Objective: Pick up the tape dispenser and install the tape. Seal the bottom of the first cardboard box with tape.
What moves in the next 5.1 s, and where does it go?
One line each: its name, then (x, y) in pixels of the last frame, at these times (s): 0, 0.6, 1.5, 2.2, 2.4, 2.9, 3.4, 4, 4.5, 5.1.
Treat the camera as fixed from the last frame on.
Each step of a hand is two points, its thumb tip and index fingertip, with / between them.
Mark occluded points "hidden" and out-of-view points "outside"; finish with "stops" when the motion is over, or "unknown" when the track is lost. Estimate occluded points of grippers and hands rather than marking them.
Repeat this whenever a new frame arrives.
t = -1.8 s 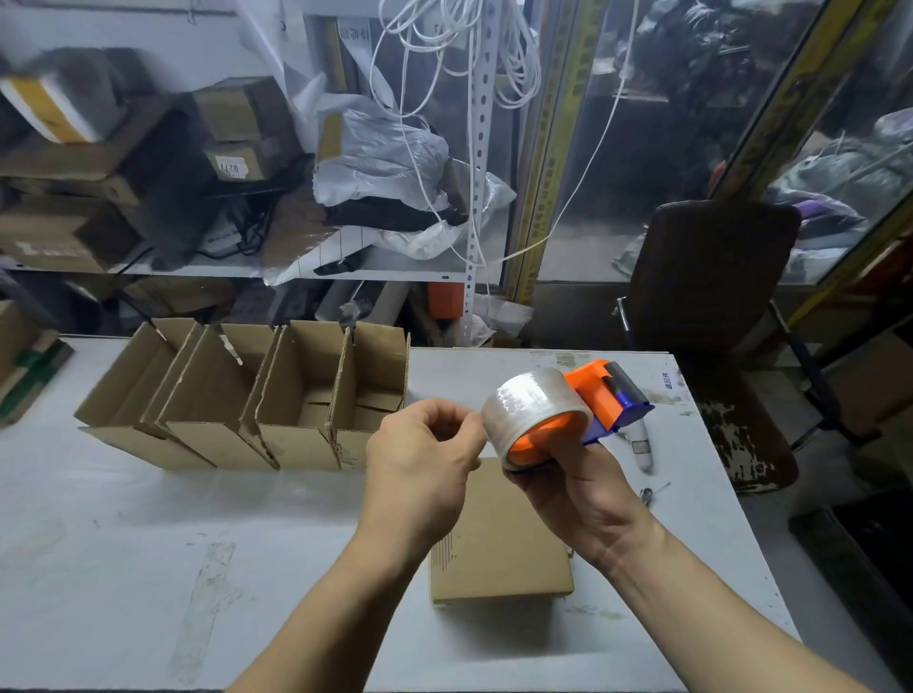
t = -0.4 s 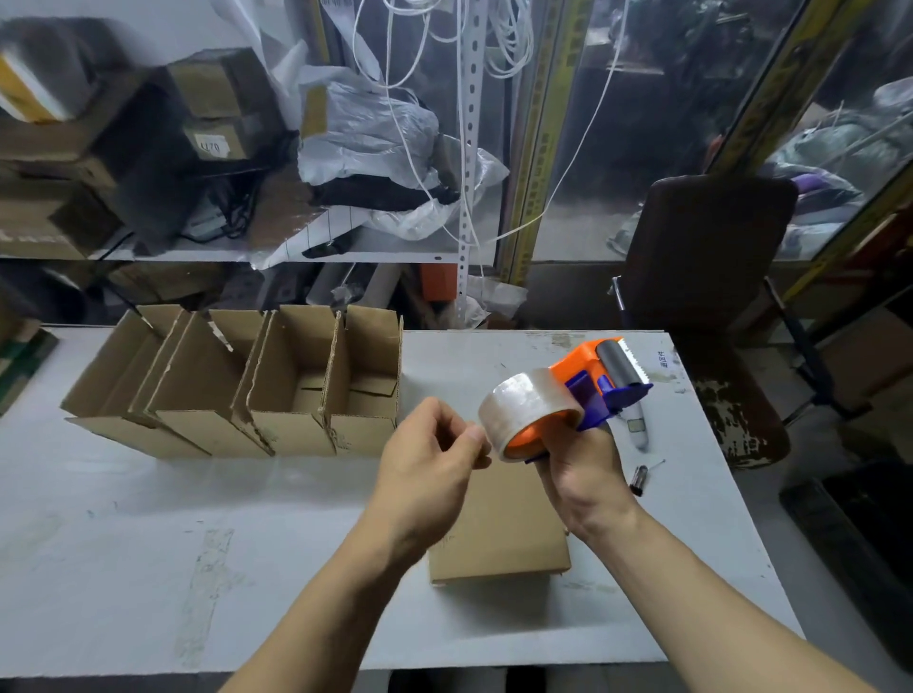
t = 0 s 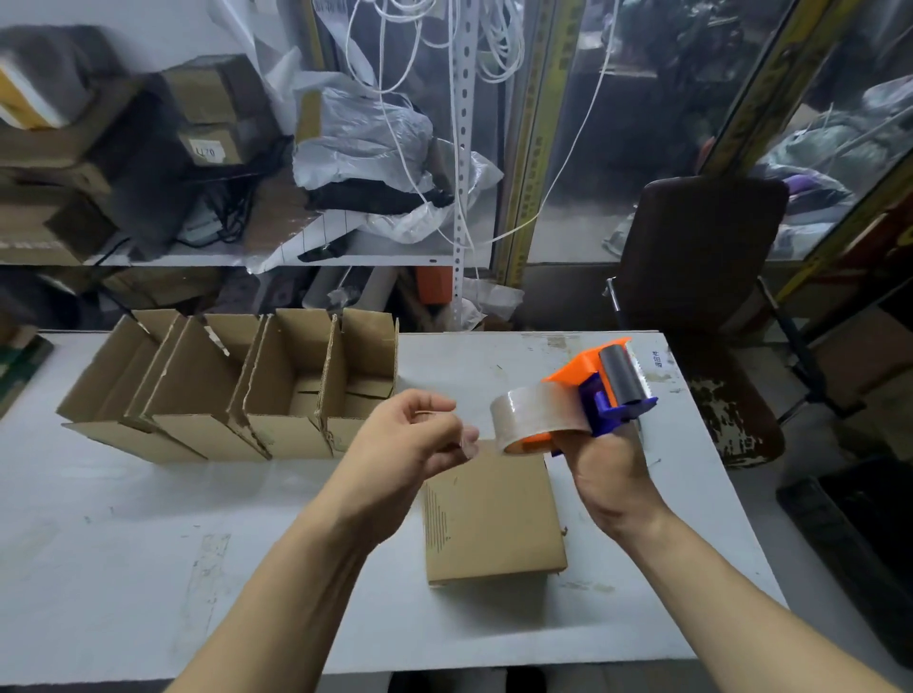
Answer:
orange and blue tape dispenser with clear tape roll: (576, 400) (554, 451) (519, 470) (480, 496) (503, 491) (497, 478) (563, 473) (577, 515) stops
left hand: (456, 432)/(456, 421) (505, 439)/(502, 455) (456, 438)/(465, 450) (418, 482)/(428, 487) (411, 481)/(422, 486) (389, 458)/(401, 468) (420, 443)/(426, 461) (411, 470)/(419, 476) (417, 471)/(424, 477) (405, 483)/(409, 483)
right hand: (545, 412)/(550, 390) (520, 459)/(546, 430) (538, 490)/(519, 432) (530, 489)/(475, 463) (549, 492)/(491, 455) (542, 478)/(489, 444) (581, 473)/(544, 431) (578, 532)/(576, 503) (442, 478)/(444, 467) (434, 486)/(457, 467)

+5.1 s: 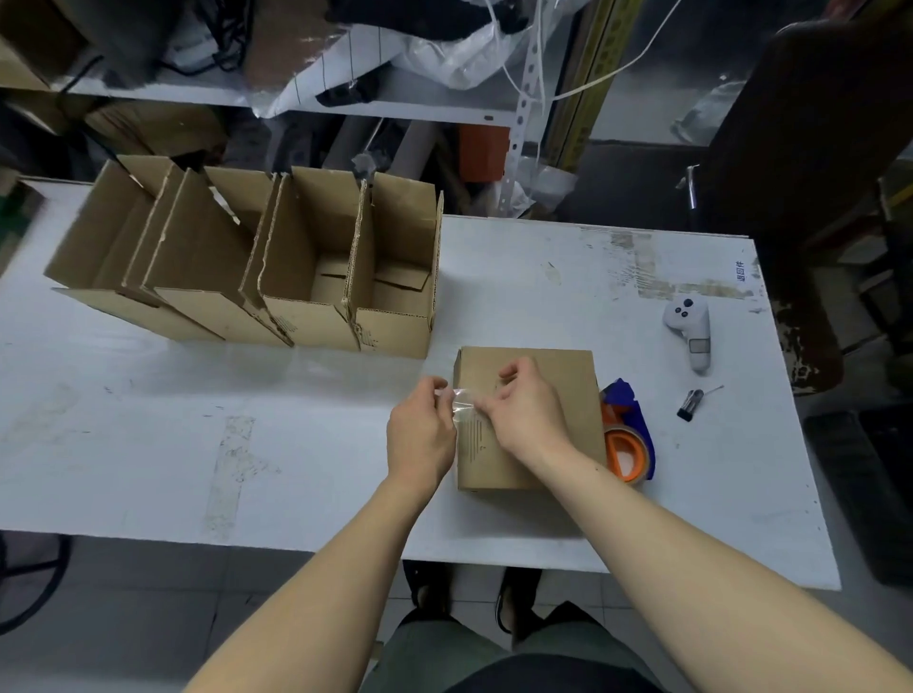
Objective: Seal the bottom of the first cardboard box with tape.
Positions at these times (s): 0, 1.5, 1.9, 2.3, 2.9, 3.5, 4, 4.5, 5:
orange and blue tape dispenser with clear tape roll: (626, 436) (626, 436) (626, 436) (626, 436) (626, 436) (627, 445) (690, 421) (654, 406) (649, 400)
small closed cardboard box: (529, 419) (529, 419) (536, 421) (521, 397) (540, 392) stops
left hand: (443, 389)/(446, 389) (456, 405)/(460, 414) (465, 405)/(481, 414) (508, 394)/(471, 354) (550, 358)/(486, 362) (540, 373)/(467, 361) (648, 359)/(636, 403) (615, 378)/(618, 407) (602, 366)/(605, 384)
right hand: (475, 395)/(502, 377) (488, 419)/(503, 392) (487, 414)/(540, 372) (552, 392)/(571, 354) (565, 397)/(566, 377) (639, 450)/(650, 441) (683, 447)/(712, 376) (653, 434)/(671, 363) (674, 416)/(677, 350)

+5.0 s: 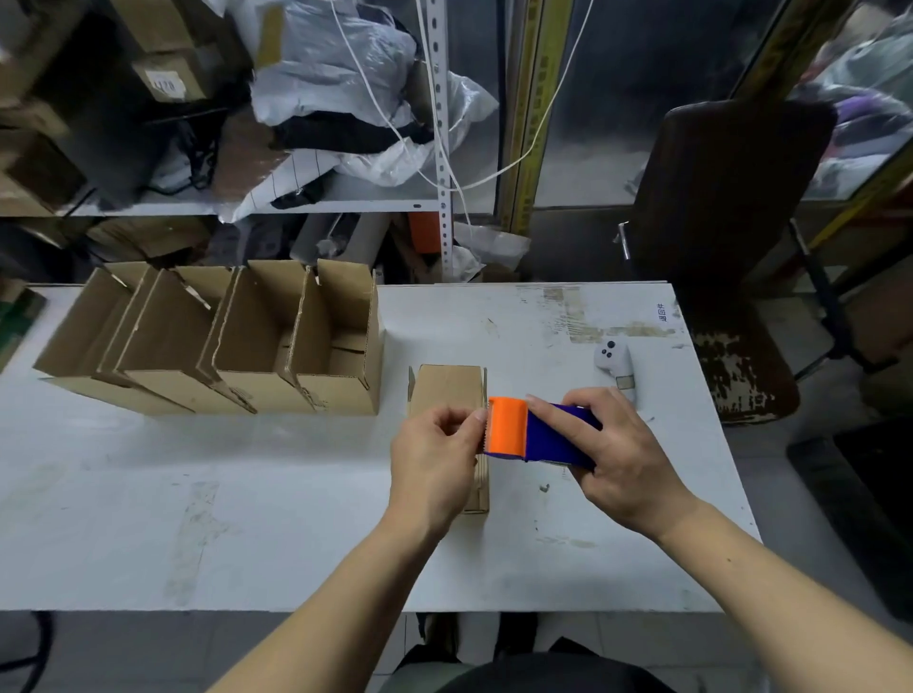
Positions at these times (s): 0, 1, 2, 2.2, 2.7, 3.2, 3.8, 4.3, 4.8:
orange and blue tape dispenser with clear tape roll: (536, 433) (558, 476) (560, 479) (560, 480) (560, 480) (560, 480) (545, 486) (555, 412) (531, 412)
small closed cardboard box: (448, 433) (448, 433) (448, 433) (448, 433) (448, 433) (447, 421) (441, 396) stops
left hand: (482, 406)/(488, 422) (482, 403)/(487, 419) (473, 432)/(464, 446) (468, 437)/(456, 452) (478, 435)/(416, 405) (454, 421)/(416, 389) (441, 397)/(407, 364) (473, 371)/(480, 393) (476, 379)/(484, 410)
right hand: (565, 446)/(541, 387) (570, 476)/(546, 441) (500, 442)/(503, 453) (495, 449)/(496, 465) (484, 470)/(487, 434) (481, 453)/(469, 438) (554, 483)/(559, 461) (563, 439)/(559, 372) (544, 425)/(538, 366)

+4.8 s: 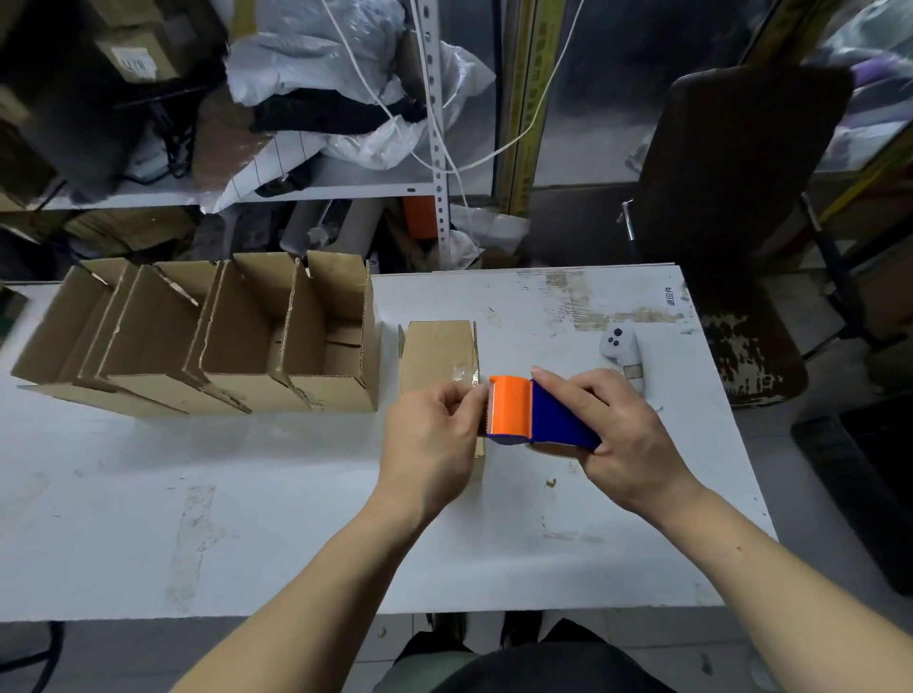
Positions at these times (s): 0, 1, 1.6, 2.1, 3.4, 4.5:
orange and blue tape dispenser with clear tape roll: (539, 413) (558, 486) stops
small closed cardboard box: (439, 394) (439, 394) (439, 394) (439, 394) (465, 371) (430, 400)
left hand: (479, 381)/(489, 413) (473, 379)/(475, 404) (455, 410)/(448, 432) (467, 412)/(390, 386) (434, 399)/(396, 363) (488, 450)/(399, 395)
right hand: (553, 427)/(545, 363) (536, 428)/(539, 413) (496, 415)/(502, 404) (499, 423)/(494, 406) (561, 412)/(550, 418) (446, 389)/(477, 414)

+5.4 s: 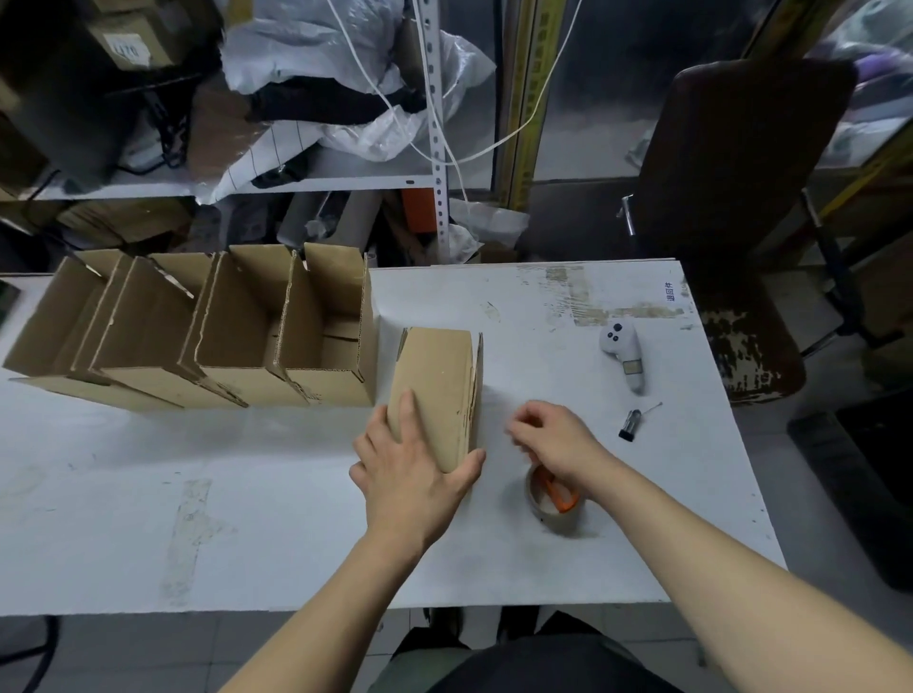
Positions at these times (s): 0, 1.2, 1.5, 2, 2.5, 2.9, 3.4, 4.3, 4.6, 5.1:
orange and blue tape dispenser with clear tape roll: (555, 490) (545, 400) (568, 395) (556, 467) (559, 454) stops
left hand: (481, 446)/(403, 390) (485, 368)/(494, 387) (438, 362)/(447, 379) (468, 359)/(472, 377) (459, 358)/(463, 376) (449, 369)/(441, 390) (449, 377)/(408, 359) (443, 377)/(407, 358) (464, 370)/(402, 350) (467, 386)/(401, 342)
right hand: (509, 428)/(513, 433) (561, 414)/(549, 353) (596, 407)/(567, 354) (555, 463)/(541, 431) (477, 380)/(481, 391) (479, 380)/(486, 391) (479, 381)/(485, 389) (495, 392)/(498, 394) (460, 409)/(463, 388) (461, 408)/(470, 433)

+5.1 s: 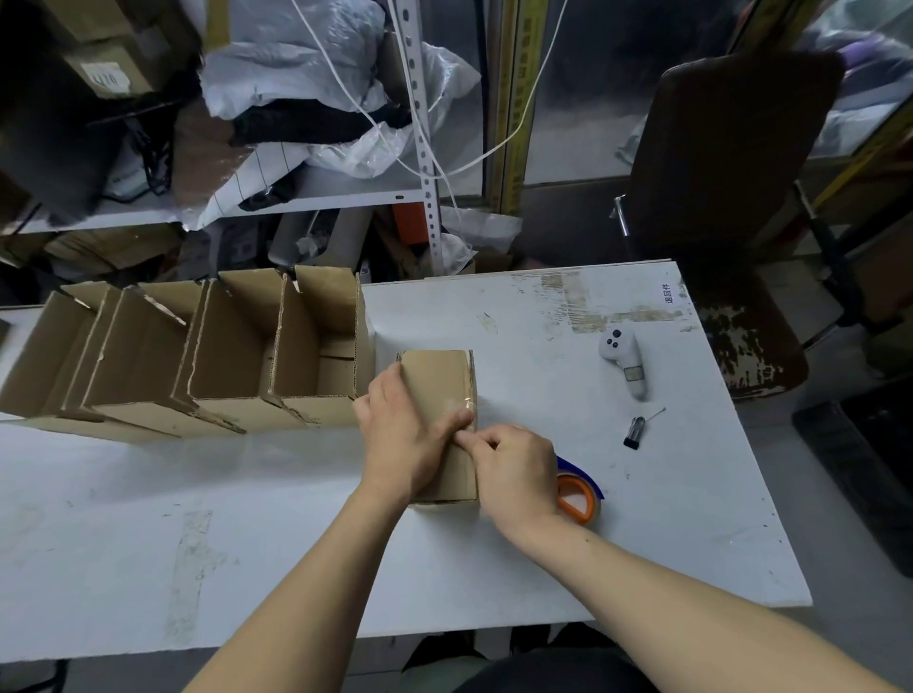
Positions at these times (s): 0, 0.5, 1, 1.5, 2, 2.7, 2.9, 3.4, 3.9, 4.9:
orange and blue tape dispenser with clear tape roll: (573, 490) (558, 493) (586, 471) (560, 492) (580, 468) (581, 543) (581, 543) (581, 543) (581, 543) (554, 501)
left hand: (467, 407)/(398, 364) (443, 401)/(403, 374) (490, 399)/(506, 429) (479, 412)/(497, 442) (432, 404)/(446, 421) (455, 408)/(466, 432) (453, 416)/(462, 435) (449, 438)/(443, 455) (447, 422)/(387, 396) (439, 423)/(399, 393)
right hand: (461, 430)/(472, 455) (577, 482)/(572, 471) (571, 459)/(568, 393) (547, 455)/(539, 387) (589, 433)/(572, 381) (546, 458)/(540, 427) (489, 415)/(469, 437) (494, 428)/(485, 450) (497, 441)/(486, 429) (536, 458)/(532, 442)

